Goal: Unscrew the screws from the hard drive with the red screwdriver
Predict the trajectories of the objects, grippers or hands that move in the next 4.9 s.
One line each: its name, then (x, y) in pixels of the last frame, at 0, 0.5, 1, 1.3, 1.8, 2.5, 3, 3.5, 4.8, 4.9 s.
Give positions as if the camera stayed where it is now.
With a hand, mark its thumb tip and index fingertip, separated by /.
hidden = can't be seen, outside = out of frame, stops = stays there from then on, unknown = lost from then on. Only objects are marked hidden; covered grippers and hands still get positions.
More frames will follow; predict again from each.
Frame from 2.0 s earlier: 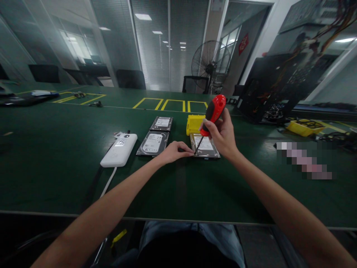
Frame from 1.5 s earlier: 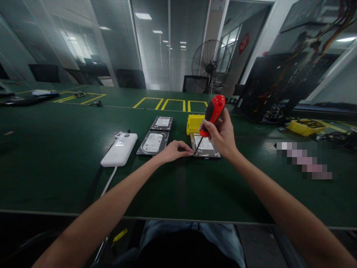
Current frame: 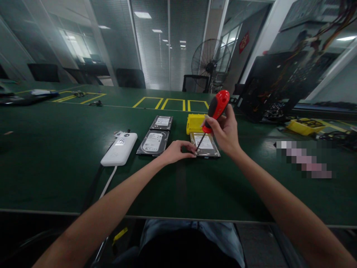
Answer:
left hand: (195, 156)/(196, 150) (194, 155)/(196, 148) (193, 153)/(196, 146) (192, 154)/(197, 147) (191, 154)/(198, 144) (192, 155)/(198, 143) (193, 157)/(194, 150) (193, 156)/(196, 153) stops
right hand: (206, 120)/(212, 112) (207, 121)/(213, 112) (206, 123)/(212, 113) (204, 124)/(210, 114) (204, 125)/(210, 115) (203, 127)/(210, 116) (203, 127)/(209, 115) (202, 127)/(210, 117) (204, 128)/(212, 116) (209, 124)/(216, 112)

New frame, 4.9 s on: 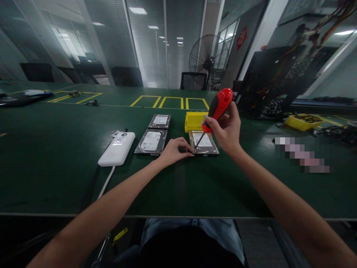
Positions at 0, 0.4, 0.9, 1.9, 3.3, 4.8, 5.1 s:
red and black screwdriver: (213, 118) (213, 118) (209, 121) (207, 120) (204, 117) (200, 117) (201, 117)
left hand: (194, 155)/(194, 152) (194, 156)/(192, 151) (194, 156)/(192, 151) (196, 156)/(195, 152) (196, 150)/(194, 148) (197, 147)/(197, 146) (196, 146)/(197, 147)
right hand: (206, 121)/(214, 108) (207, 117)/(213, 107) (201, 122)/(210, 113) (199, 123)/(206, 113) (196, 117)/(206, 97) (203, 92)/(195, 89) (197, 95)/(199, 92)

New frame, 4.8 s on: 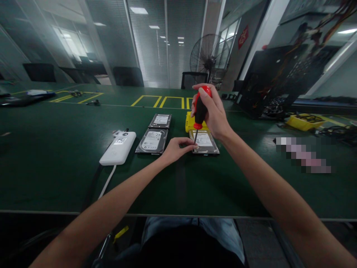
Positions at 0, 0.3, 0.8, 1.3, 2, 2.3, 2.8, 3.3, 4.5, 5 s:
left hand: (197, 147)/(197, 146) (196, 146)/(198, 147) (191, 137)/(196, 145) (189, 136)/(195, 142) (189, 137)/(195, 141) (188, 136)/(193, 140) (186, 135)/(192, 139) (187, 138)/(190, 144) (192, 145)/(192, 152) (192, 145)/(193, 152)
right hand: (203, 91)/(195, 89) (197, 95)/(200, 91) (200, 90)/(195, 90) (207, 87)/(192, 90) (203, 88)/(196, 89) (207, 86)/(193, 93) (209, 85)/(196, 89) (205, 87)/(198, 89) (201, 88)/(198, 91) (200, 89)/(199, 93)

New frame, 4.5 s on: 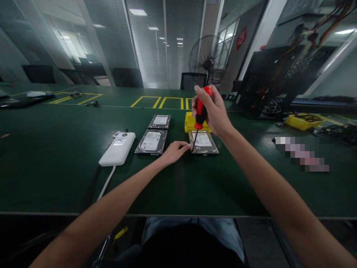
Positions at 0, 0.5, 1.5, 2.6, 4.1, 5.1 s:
left hand: (191, 145)/(192, 152) (192, 145)/(192, 152) (196, 153)/(193, 152) stops
right hand: (199, 88)/(197, 92) (198, 90)/(197, 93) (200, 89)/(193, 93) (196, 93)/(190, 90) (191, 97)/(192, 90) (189, 99)/(189, 92)

